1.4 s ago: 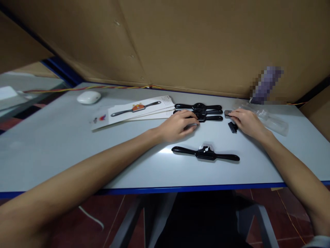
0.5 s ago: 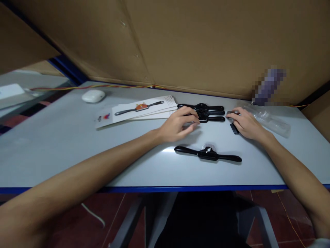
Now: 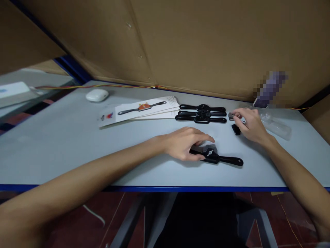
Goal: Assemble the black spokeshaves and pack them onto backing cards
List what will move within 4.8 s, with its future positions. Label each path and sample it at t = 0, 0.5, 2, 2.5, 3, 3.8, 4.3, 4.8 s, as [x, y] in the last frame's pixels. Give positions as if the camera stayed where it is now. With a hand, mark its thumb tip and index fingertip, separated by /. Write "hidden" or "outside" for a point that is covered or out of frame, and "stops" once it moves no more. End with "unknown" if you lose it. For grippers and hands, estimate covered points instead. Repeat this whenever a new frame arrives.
black spokeshave body: [212, 158] [210, 146] [211, 147] [211, 147] [211, 147] stops
slotted steel blade: [211, 149] [209, 139] stops
black blade cap: [211, 155] [211, 143] [212, 143] [213, 143] [213, 143] stops
small silver thumbscrew: [210, 152] [213, 143] [213, 143] [214, 143] [213, 142] stops
left hand: [204, 156]/[212, 144] [208, 145]/[208, 143] [207, 141]/[209, 143] stops
right hand: [234, 118]/[230, 117] [211, 146]/[222, 149] [209, 144]/[213, 145] [210, 144]/[213, 145] [211, 145]/[213, 143] [216, 143]/[215, 146] [218, 141]/[219, 145] [215, 137]/[214, 139]

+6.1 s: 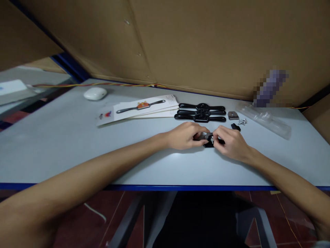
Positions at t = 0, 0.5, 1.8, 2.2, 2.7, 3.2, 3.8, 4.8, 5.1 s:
small silver thumbscrew: [212, 140] [210, 140] [212, 140] [212, 140] [210, 140] [209, 141] [209, 141] [245, 120] hidden
right hand: [216, 137]/[214, 142] [212, 144]/[210, 147] [213, 146]/[214, 149] [215, 142]/[216, 144] [215, 142]/[211, 144] [216, 141]/[209, 145] [217, 140]/[207, 144] [248, 122]/[243, 122] [239, 120]/[239, 122]

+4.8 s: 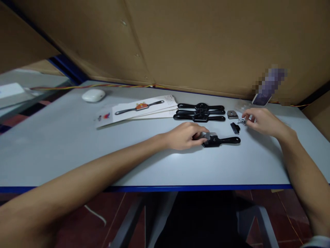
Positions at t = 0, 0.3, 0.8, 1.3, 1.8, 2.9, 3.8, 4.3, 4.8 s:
black spokeshave body: [211, 143] [211, 142] [211, 143] [204, 138] [198, 122] [198, 123] [198, 123] [197, 122] [200, 124]
slotted steel blade: [210, 135] [210, 135] [210, 135] [231, 113] stops
black blade cap: [213, 140] [213, 139] [213, 139] [232, 110] [235, 111] [235, 124] stops
left hand: [206, 140]/[207, 139] [206, 140]/[208, 138] [207, 140]/[208, 139] [200, 138]/[202, 128] [194, 125]/[197, 119] [193, 124]/[197, 120] [193, 124]/[197, 119] [193, 124]/[197, 119] [198, 129]/[200, 130]
right hand: [247, 121]/[242, 121] [239, 119]/[238, 121] [215, 141]/[211, 135] [231, 115]/[234, 113] [237, 112]/[232, 109] [234, 123]/[231, 124] [236, 126]/[233, 125] [238, 115]/[237, 114] [232, 121]/[226, 117]

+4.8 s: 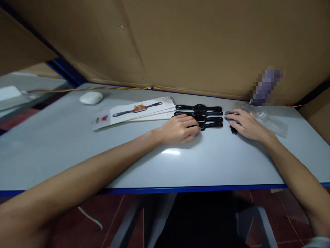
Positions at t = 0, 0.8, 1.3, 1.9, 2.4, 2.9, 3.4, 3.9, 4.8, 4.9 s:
black spokeshave body: [197, 125] [204, 140] stops
slotted steel blade: [229, 113] [229, 113] [229, 114] [203, 134] [204, 136] [208, 137] [206, 136] stops
left hand: [196, 130]/[198, 131] [203, 144]/[207, 148] [195, 122]/[197, 126] [198, 131]/[198, 135] [198, 130]/[196, 136] [197, 131]/[194, 135] [198, 131]/[194, 136] [197, 132]/[194, 136] [191, 142]/[197, 130] [188, 143]/[195, 130]
right hand: [230, 122]/[224, 118] [227, 121]/[222, 120] [231, 120]/[226, 119] [208, 148]/[197, 141] [209, 144]/[203, 143] [214, 134]/[214, 138] [213, 133]/[211, 138] [225, 123]/[219, 124] [233, 134]/[231, 126] [233, 134]/[231, 126]

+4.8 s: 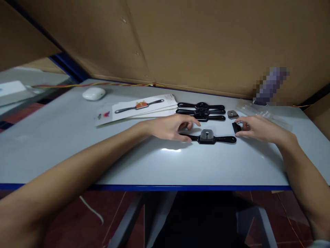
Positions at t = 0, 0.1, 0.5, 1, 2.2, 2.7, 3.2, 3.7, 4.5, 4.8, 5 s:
black blade cap: [237, 127] [236, 127] [236, 127] [234, 127] [199, 139] [192, 156] [205, 162] [209, 138] stops
left hand: [192, 141]/[198, 129] [190, 142]/[196, 128] [180, 153]/[195, 129] [140, 185]/[172, 140] [204, 123]/[199, 127] [200, 126]/[201, 130] [200, 125]/[201, 130] [200, 123]/[201, 130] [207, 132]/[202, 137] [205, 136]/[203, 134] [205, 136]/[202, 134]
right hand: [235, 133]/[233, 125] [235, 133]/[233, 125] [234, 133]/[232, 122] [234, 133]/[230, 124] [216, 136]/[205, 131] [205, 155]/[195, 149] [210, 159]/[209, 159] [214, 137]/[215, 141] [212, 136]/[213, 137] [239, 118]/[237, 118] [246, 121]/[244, 120]

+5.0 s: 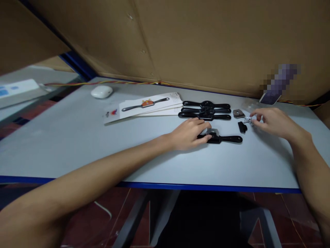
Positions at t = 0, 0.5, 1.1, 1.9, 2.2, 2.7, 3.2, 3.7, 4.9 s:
small silver thumbscrew: [250, 121] [245, 120] [215, 138] [214, 135] [214, 135] [215, 134] [213, 136] stops
left hand: [210, 136]/[208, 134] [210, 135]/[207, 134] [210, 137]/[207, 133] [211, 139]/[209, 133] [211, 140]/[213, 130] stops
right hand: [253, 121]/[250, 120] [245, 119]/[244, 121] [217, 137]/[214, 139] [217, 136]/[219, 140] [217, 134]/[218, 139] [218, 135]/[218, 139] [215, 139]/[217, 143] [214, 137]/[213, 136] [217, 138]/[210, 138]

